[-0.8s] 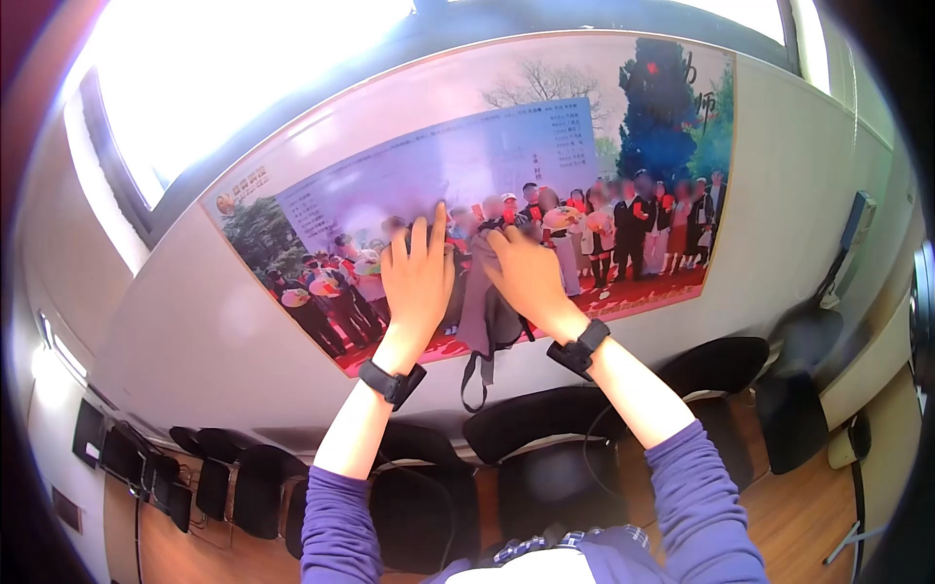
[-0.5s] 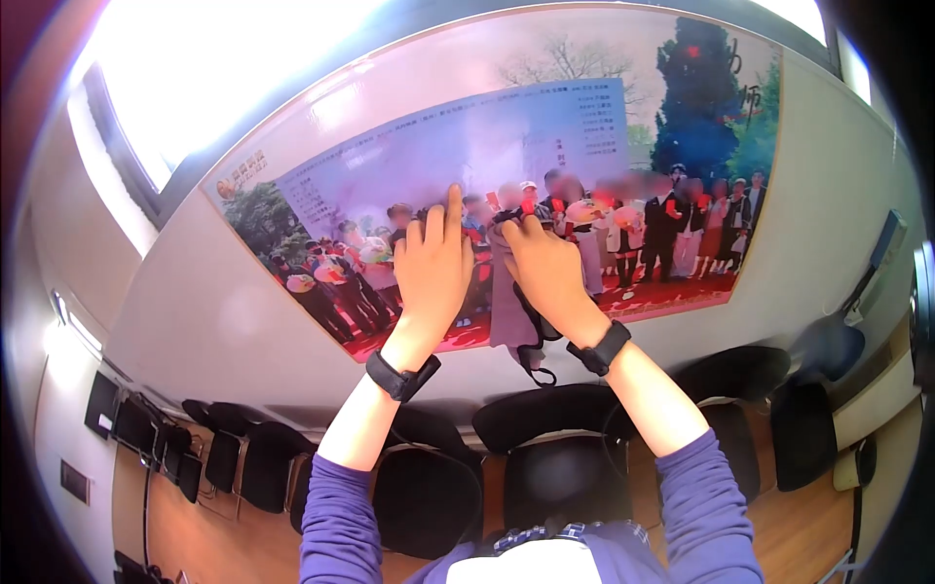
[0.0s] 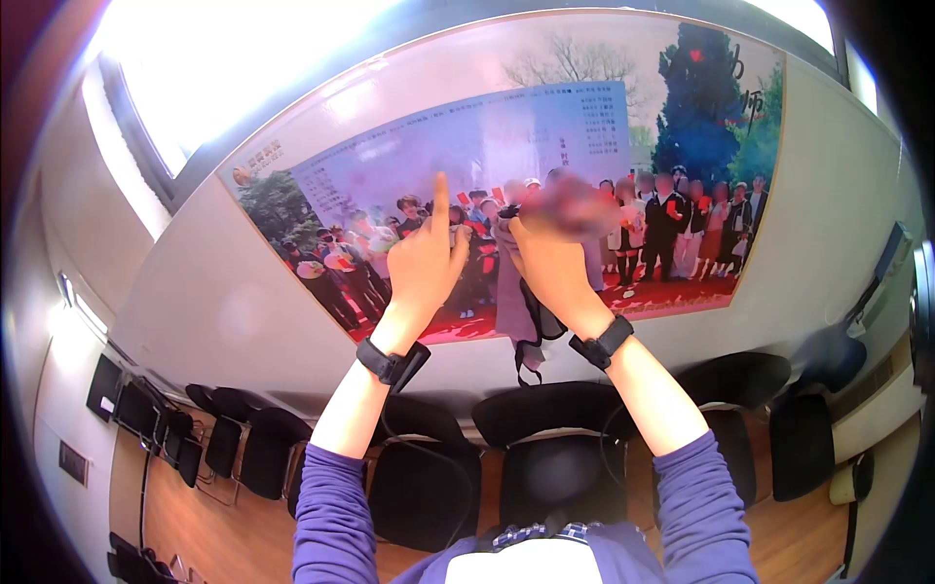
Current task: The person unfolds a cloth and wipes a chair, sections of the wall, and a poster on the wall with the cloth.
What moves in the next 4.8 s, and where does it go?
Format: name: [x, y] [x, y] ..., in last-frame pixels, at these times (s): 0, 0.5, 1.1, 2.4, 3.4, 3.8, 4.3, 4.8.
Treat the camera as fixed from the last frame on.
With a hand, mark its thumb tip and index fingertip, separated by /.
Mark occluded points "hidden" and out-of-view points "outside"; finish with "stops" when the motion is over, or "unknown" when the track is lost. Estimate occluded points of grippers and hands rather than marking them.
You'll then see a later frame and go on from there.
left hand: [462, 232]/[439, 177] [463, 228]/[458, 177] [466, 226]/[457, 167] [464, 225]/[456, 173] [462, 246]/[456, 190] [459, 244]/[436, 196] [471, 231]/[432, 183] [475, 227]/[448, 175]

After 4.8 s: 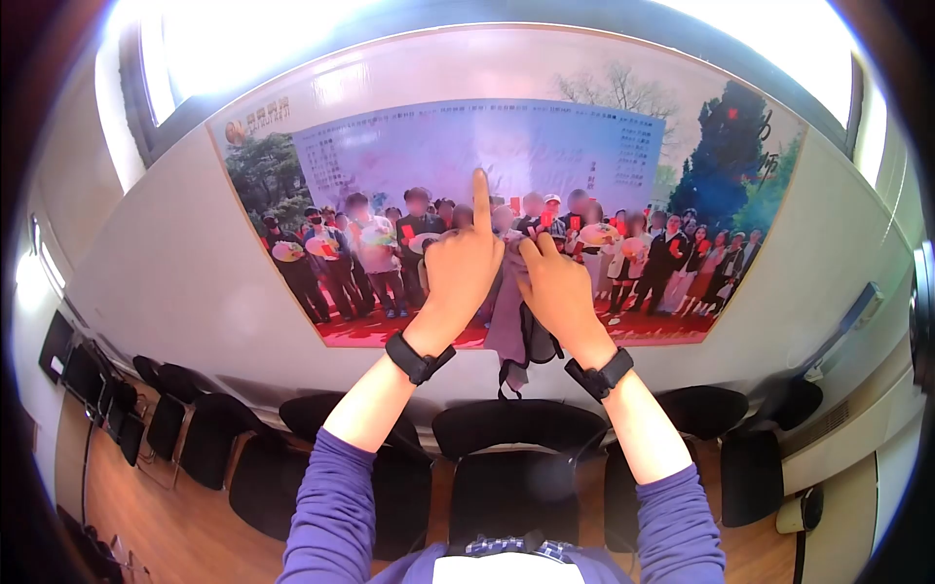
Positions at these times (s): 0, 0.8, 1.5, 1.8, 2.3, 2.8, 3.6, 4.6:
purple-grey cloth with black trim: [513, 308] [507, 262] [510, 250] [509, 274] [514, 254] [502, 250] [488, 246] [500, 256]
left hand: [483, 234]/[471, 175] [483, 241]/[486, 184] [487, 238]/[491, 174] [484, 253]/[489, 196] [524, 270]/[496, 224] [518, 260]/[482, 233] [500, 259]/[479, 237] [504, 249]/[478, 215]
right hand: [525, 274]/[529, 250] [523, 224]/[511, 188] [523, 221]/[513, 185] [524, 242]/[514, 210] [532, 228]/[517, 191] [498, 232]/[481, 199] [495, 232]/[486, 194] [480, 215]/[478, 175]

